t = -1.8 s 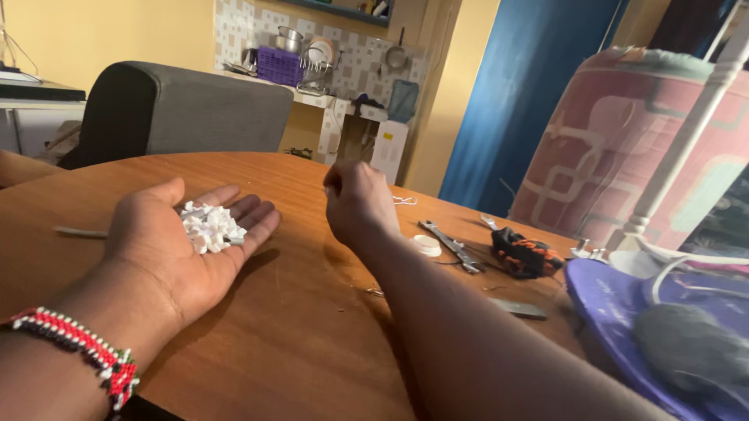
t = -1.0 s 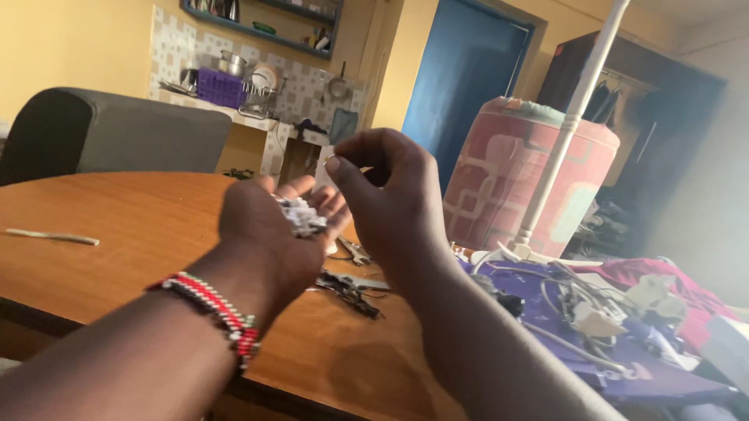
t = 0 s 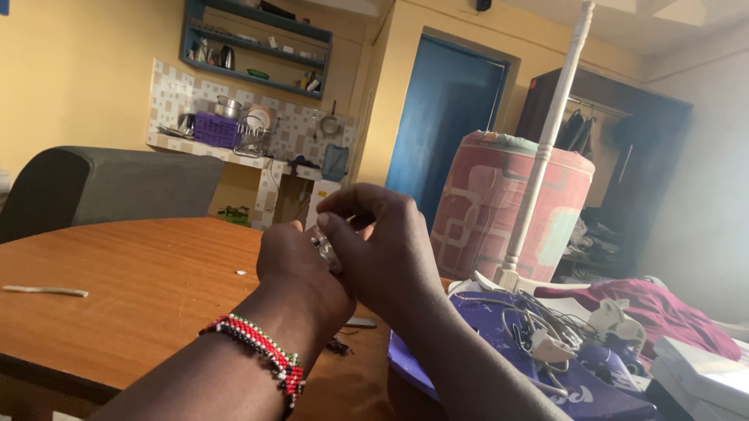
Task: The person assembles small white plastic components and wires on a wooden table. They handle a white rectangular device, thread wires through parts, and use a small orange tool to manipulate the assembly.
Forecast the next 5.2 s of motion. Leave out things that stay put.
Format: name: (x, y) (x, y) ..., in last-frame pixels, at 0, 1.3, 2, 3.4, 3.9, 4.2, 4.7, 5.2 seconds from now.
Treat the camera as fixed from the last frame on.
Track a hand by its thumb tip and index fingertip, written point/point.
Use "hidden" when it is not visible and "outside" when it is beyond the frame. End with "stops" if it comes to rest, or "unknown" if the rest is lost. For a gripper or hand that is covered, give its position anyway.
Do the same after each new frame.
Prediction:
bunch of small white cable clips: (325, 249) hidden hidden (288, 313) (448, 283) (516, 276) (552, 283) (507, 273)
left hand: (295, 228)/(327, 225) (395, 238)/(401, 241) (295, 178)/(272, 156) (189, 253)/(239, 266) (253, 226)/(282, 234) (383, 183)/(400, 197) (450, 199)/(460, 210) (392, 185)/(412, 191)
right hand: (327, 221)/(326, 215) (404, 266)/(373, 259) (332, 264)/(302, 250) (295, 276)/(294, 290) (451, 239)/(454, 255) (514, 222)/(511, 250) (544, 240)/(546, 254) (506, 237)/(511, 250)

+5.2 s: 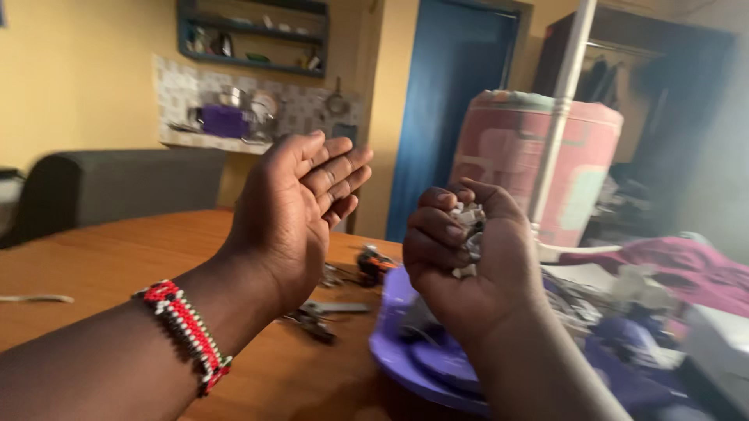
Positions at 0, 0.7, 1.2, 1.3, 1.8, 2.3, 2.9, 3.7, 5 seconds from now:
bunch of small white cable clips: (468, 234) (445, 213) outside outside outside outside (459, 253) (274, 314) (256, 320)
white rectangular device: (716, 341) (716, 341) (716, 341) (716, 341) outside (742, 224) (384, 203) (208, 264) (212, 296)
left hand: (310, 138)/(349, 147) (277, 118)/(320, 127) (716, 265)/(648, 208) (748, 298)/(665, 196) outside (736, 230)/(681, 257) (371, 179)/(395, 195) (209, 283)/(191, 248) (204, 270)/(226, 290)
right hand: (467, 191)/(470, 206) (442, 150)/(439, 174) outside outside outside outside (472, 191)/(457, 213) (276, 259)/(254, 279) (257, 270)/(239, 290)

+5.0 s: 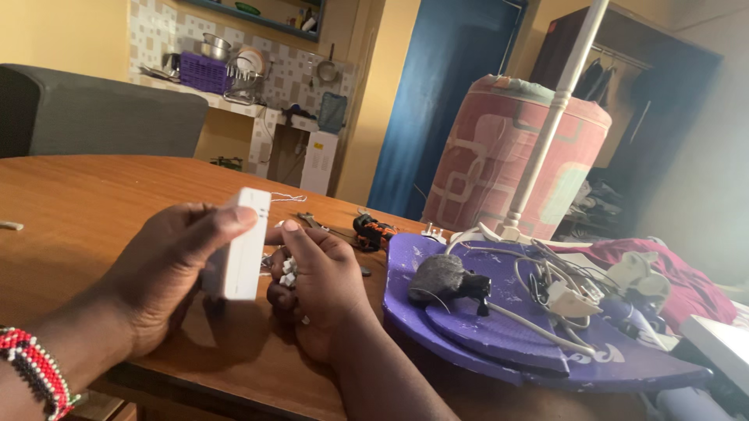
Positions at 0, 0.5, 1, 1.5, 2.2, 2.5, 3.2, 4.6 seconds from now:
bunch of small white cable clips: (289, 275) (359, 298) outside outside outside outside outside hidden
white rectangular device: (240, 246) (285, 262) (721, 350) outside (575, 281) (503, 304) stops
purple plastic dish with logo: (532, 322) (532, 322) (532, 322) (532, 322) (532, 322) (532, 322) (532, 322) (512, 348)
left hand: (241, 216)/(251, 241) (310, 254)/(287, 197) (702, 404)/(640, 224) outside/(744, 391) (603, 283)/(550, 247) outside outside outside/(621, 411)
right hand: (292, 223)/(273, 243) (387, 203)/(359, 256) outside/(739, 299) outside outside outside/(740, 353) outside (664, 329)/(636, 363)

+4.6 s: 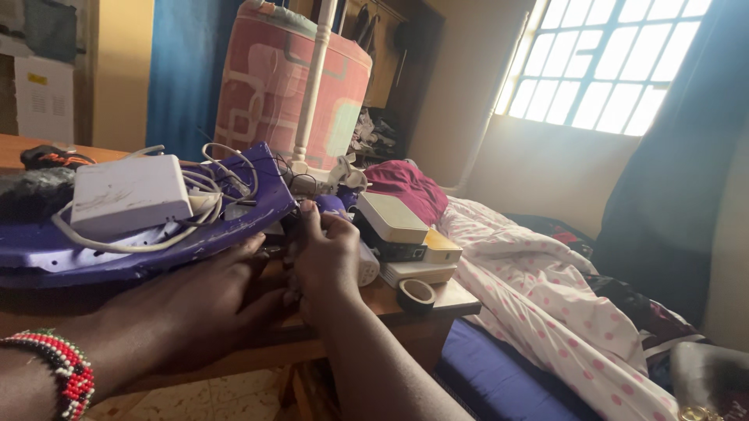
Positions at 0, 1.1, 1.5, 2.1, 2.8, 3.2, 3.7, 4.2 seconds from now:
bunch of small white cable clips: hidden (297, 273) (287, 268) (270, 281) stops
purple plastic dish with logo: (146, 240) (142, 239) (125, 234) (84, 217) stops
left hand: (289, 294)/(277, 275) (297, 291)/(276, 242) (283, 285)/(275, 247) (293, 322)/(297, 278) outside outside outside outside
right hand: (309, 204)/(294, 236) (377, 198)/(313, 204) (358, 197)/(330, 187) (327, 218)/(320, 222) (38, 97)/(80, 88) outside outside outside

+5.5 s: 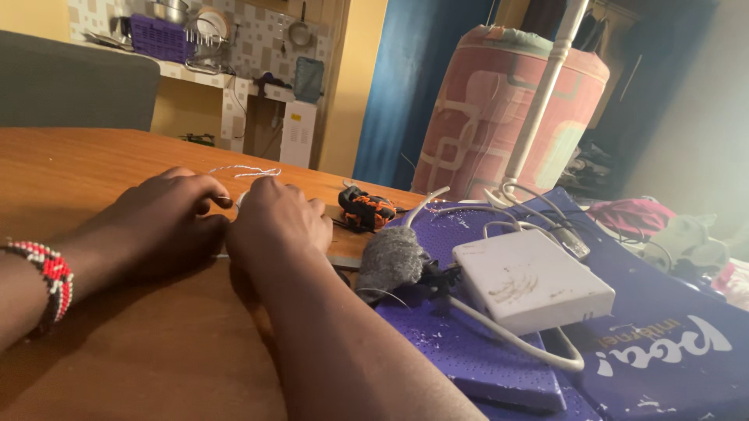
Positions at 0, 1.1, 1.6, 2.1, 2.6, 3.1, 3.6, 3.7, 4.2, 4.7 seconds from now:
thin twisted wire strands: hidden hidden (229, 172) (226, 145) (192, 141) (186, 169) (171, 172) (181, 169) (147, 190) (173, 171)
left hand: (228, 228)/(218, 205) (179, 188)/(170, 177) (171, 151)/(147, 188) (198, 177)/(199, 183) (179, 177)/(201, 182) (145, 154)/(178, 190) (131, 134)/(168, 212) (134, 142)/(169, 211) (145, 176)/(183, 203) (165, 180)/(196, 178)
right hand: (242, 234)/(261, 208) (182, 193)/(183, 158) (237, 159)/(239, 166) (215, 148)/(218, 132) (166, 183)/(175, 174) (164, 191)/(175, 200) (177, 210)/(207, 220) (187, 213)/(211, 223) (189, 229)/(179, 220) (182, 221)/(185, 223)

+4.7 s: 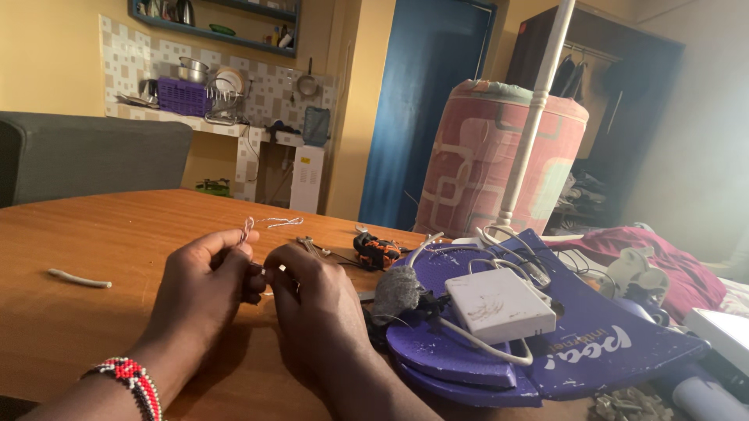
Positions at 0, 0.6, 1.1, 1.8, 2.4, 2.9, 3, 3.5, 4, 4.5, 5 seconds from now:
thin twisted wire strands: (248, 236) (286, 254) (289, 261) (281, 261) (279, 263) (277, 264) (283, 268) (293, 268) (283, 257) (269, 245) (250, 241)
left hand: (250, 245)/(264, 241) (297, 260)/(286, 288) (293, 255)/(281, 296) (275, 250)/(271, 264) (279, 266)/(275, 275) (291, 264)/(279, 270) (296, 266)/(286, 274) (299, 272)/(289, 278) (279, 265)/(272, 272) (279, 257)/(275, 255) (276, 244)/(261, 285)
right hand: (273, 273)/(272, 274) (301, 249)/(305, 251) (300, 249)/(306, 255) (287, 269)/(293, 275) (279, 266)/(280, 261) (294, 256)/(294, 256) (300, 254)/(299, 255) (303, 251)/(300, 248) (300, 254)/(300, 256) (280, 275)/(281, 274) (291, 263)/(297, 270)

